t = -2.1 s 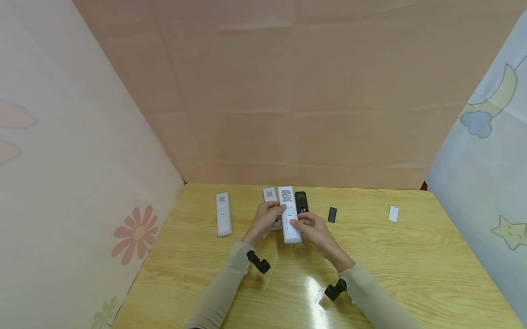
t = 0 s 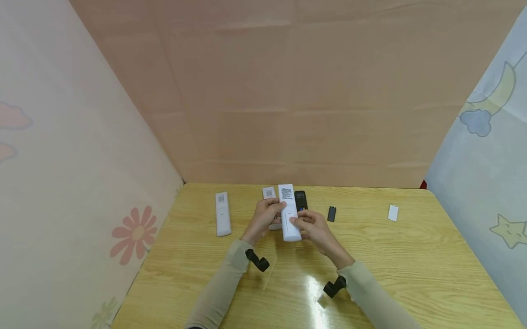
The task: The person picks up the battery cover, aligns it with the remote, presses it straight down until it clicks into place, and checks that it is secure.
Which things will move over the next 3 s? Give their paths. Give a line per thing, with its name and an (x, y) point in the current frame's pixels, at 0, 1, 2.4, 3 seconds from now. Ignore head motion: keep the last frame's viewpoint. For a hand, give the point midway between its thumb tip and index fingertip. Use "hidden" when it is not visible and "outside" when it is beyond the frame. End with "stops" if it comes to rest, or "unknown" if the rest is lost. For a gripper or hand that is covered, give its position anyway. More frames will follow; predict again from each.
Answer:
white remote with large QR label: (289, 213) (285, 212) (270, 211) (261, 208)
white battery cover: (291, 222) (287, 222) (273, 220) (263, 217)
left hand: (289, 203) (285, 203) (268, 204) (258, 201)
right hand: (296, 220) (294, 220) (282, 227) (273, 224)

